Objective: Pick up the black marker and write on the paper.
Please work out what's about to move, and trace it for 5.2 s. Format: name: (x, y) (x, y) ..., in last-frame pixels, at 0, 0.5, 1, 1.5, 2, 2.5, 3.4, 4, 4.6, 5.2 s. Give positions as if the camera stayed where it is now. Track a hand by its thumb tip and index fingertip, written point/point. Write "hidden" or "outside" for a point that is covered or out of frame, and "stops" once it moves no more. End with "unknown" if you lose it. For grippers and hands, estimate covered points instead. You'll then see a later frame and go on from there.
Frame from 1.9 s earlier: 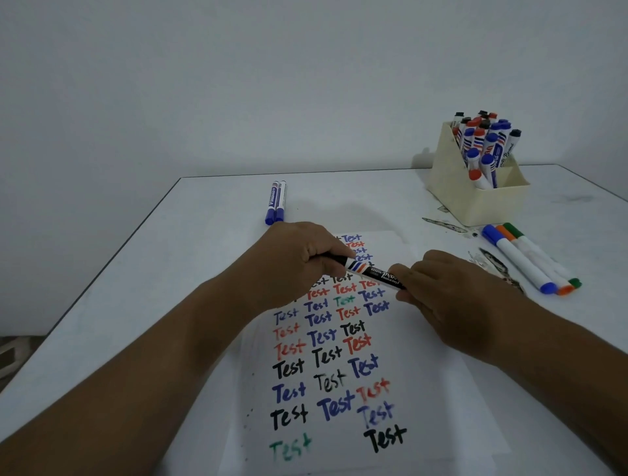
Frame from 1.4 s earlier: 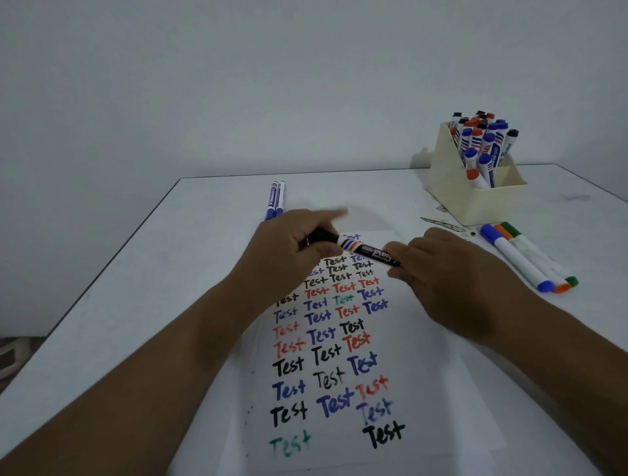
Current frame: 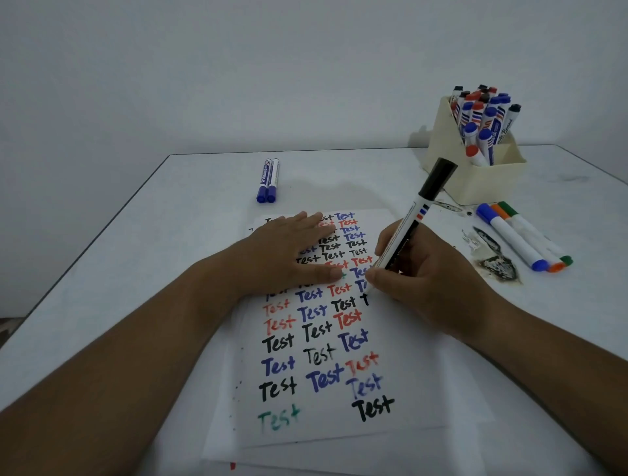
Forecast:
black whiteboard marker: (407, 227) (408, 226) (412, 221) (415, 220) (382, 236) (377, 235) (467, 201) (422, 235) (421, 223) (557, 85)
left hand: (340, 273)/(336, 223) (337, 280)/(335, 221) (338, 279)/(335, 222) (338, 279)/(335, 222) (343, 225)/(304, 138) (342, 233)/(346, 216) (332, 227)/(342, 208) (339, 228)/(359, 222) (360, 235)/(368, 212) (333, 239)/(317, 209)
right hand: (364, 273)/(376, 252) (367, 270)/(381, 252) (374, 268)/(388, 253) (378, 263)/(390, 250) (393, 252)/(389, 235) (393, 249)/(396, 230) (423, 211)/(431, 195) (392, 241)/(390, 223) (397, 230)/(393, 214) (537, 95)/(612, 6)

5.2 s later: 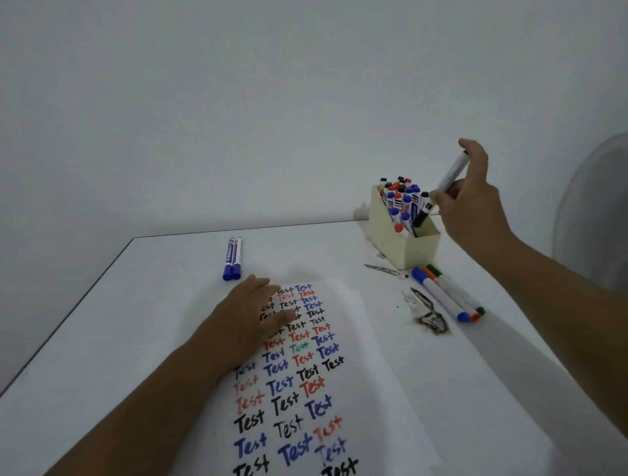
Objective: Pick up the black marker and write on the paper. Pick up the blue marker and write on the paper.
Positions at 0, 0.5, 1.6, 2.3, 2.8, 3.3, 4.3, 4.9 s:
black whiteboard marker: (442, 188) (416, 211) (417, 218) stops
blue whiteboard marker: (230, 258) (230, 258) (236, 253) (219, 245) (314, 263) (327, 275) (318, 283) (316, 299)
left hand: (296, 311)/(280, 283) (294, 310)/(278, 283) (231, 261)/(225, 249) (205, 261)/(193, 251) (276, 289)/(277, 263) (305, 290)/(310, 284) (287, 291)/(289, 269) (289, 304)/(298, 290)
right hand: (432, 193)/(462, 143) (424, 223)/(413, 190) (291, 330)/(294, 291) (292, 330)/(294, 290) (293, 305)/(311, 266) (318, 281)/(312, 273) (321, 291)/(323, 271) (326, 317)/(323, 288)

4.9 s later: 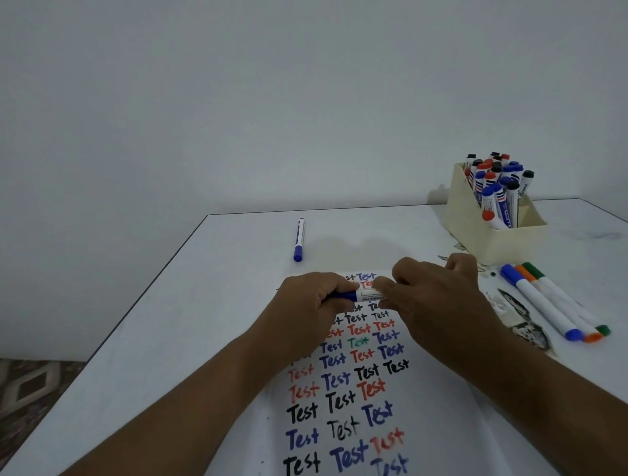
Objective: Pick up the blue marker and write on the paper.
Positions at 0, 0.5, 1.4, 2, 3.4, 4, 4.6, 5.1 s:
blue whiteboard marker: (378, 293) (381, 281) (438, 312) (436, 313) (448, 307) (448, 305) (390, 287) (378, 299)
left hand: (348, 296)/(358, 282) (360, 287)/(360, 263) (369, 350)/(369, 296) (369, 350)/(370, 297) (369, 349)/(369, 296) (369, 349)/(369, 295) (312, 255)/(322, 241) (359, 298)/(354, 283)
right hand: (388, 314)/(386, 281) (386, 288)/(388, 275) (396, 354)/(411, 327) (387, 358)/(404, 329) (404, 348)/(418, 326) (409, 343)/(419, 324) (413, 304)/(416, 285) (394, 306)/(394, 286)

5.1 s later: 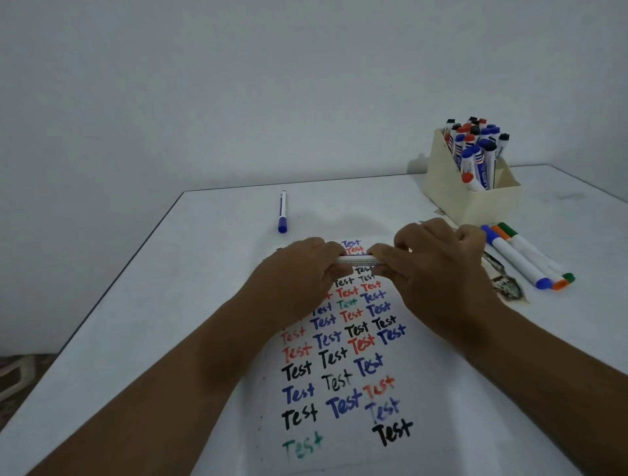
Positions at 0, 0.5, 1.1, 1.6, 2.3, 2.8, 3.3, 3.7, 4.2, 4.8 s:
blue whiteboard marker: (367, 260) (395, 237) (438, 236) (402, 246) (384, 261) (381, 260) (394, 241) (510, 143) (505, 158) (491, 167)
left hand: (349, 260)/(343, 248) (337, 255)/(328, 215) (335, 257)/(328, 230) (342, 260)/(338, 237) (336, 256)/(343, 245) (338, 251)/(340, 243) (360, 265)/(357, 238) (354, 280)/(335, 236) (353, 282)/(334, 244) (351, 283)/(334, 247)
right hand: (383, 266)/(382, 246) (399, 244)/(406, 239) (419, 239)/(410, 232) (406, 255)/(406, 241) (386, 270)/(384, 252) (381, 269)/(382, 248) (403, 240)/(414, 227) (517, 127)/(583, 63) (510, 141)/(505, 122) (496, 204)/(493, 203)

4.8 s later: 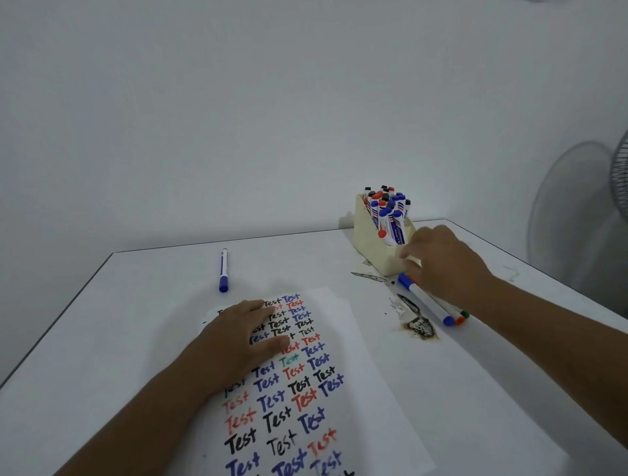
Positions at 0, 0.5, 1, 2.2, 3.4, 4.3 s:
blue whiteboard marker: (224, 270) (224, 270) (224, 270) (270, 268) (310, 271) (291, 298)
left hand: (291, 339)/(275, 304) (293, 337)/(275, 303) (244, 320)/(208, 299) (257, 300)/(245, 266) (256, 304)/(256, 276) (258, 302)/(257, 296)
right hand: (406, 257)/(404, 256) (378, 289)/(372, 273) (253, 263)/(238, 257) (277, 272)/(276, 261) (302, 274)/(300, 257) (300, 313)/(290, 293)

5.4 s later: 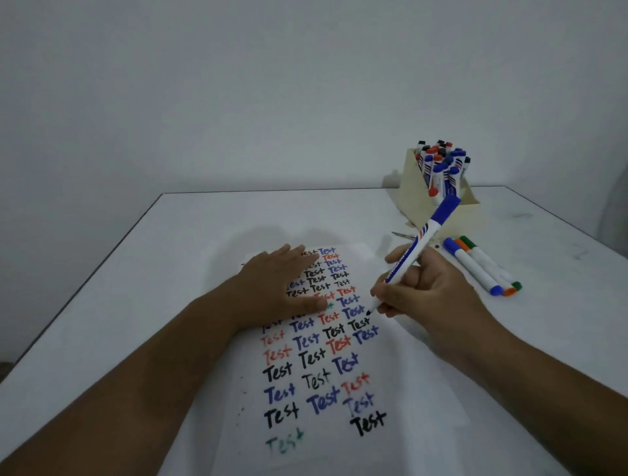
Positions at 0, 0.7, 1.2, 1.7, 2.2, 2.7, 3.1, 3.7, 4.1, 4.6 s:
blue whiteboard marker: (412, 255) (403, 285) (405, 285) (414, 278) (417, 276) (412, 277) (399, 262) (353, 264) (356, 237) (365, 210)
left hand: (326, 302)/(317, 252) (325, 304)/(318, 258) (324, 305)/(317, 258) (325, 304)/(318, 258) (325, 304)/(319, 258) (324, 305)/(318, 259) (325, 288)/(312, 239) (328, 264)/(333, 249) (320, 257)/(302, 208) (309, 255)/(307, 204)
right hand: (376, 290)/(387, 264) (367, 325)/(375, 309) (369, 327)/(378, 312) (373, 318)/(385, 305) (376, 311)/(388, 301) (376, 316)/(385, 306) (387, 287)/(374, 265) (362, 281)/(365, 266) (359, 249)/(367, 247) (354, 222)/(349, 212)

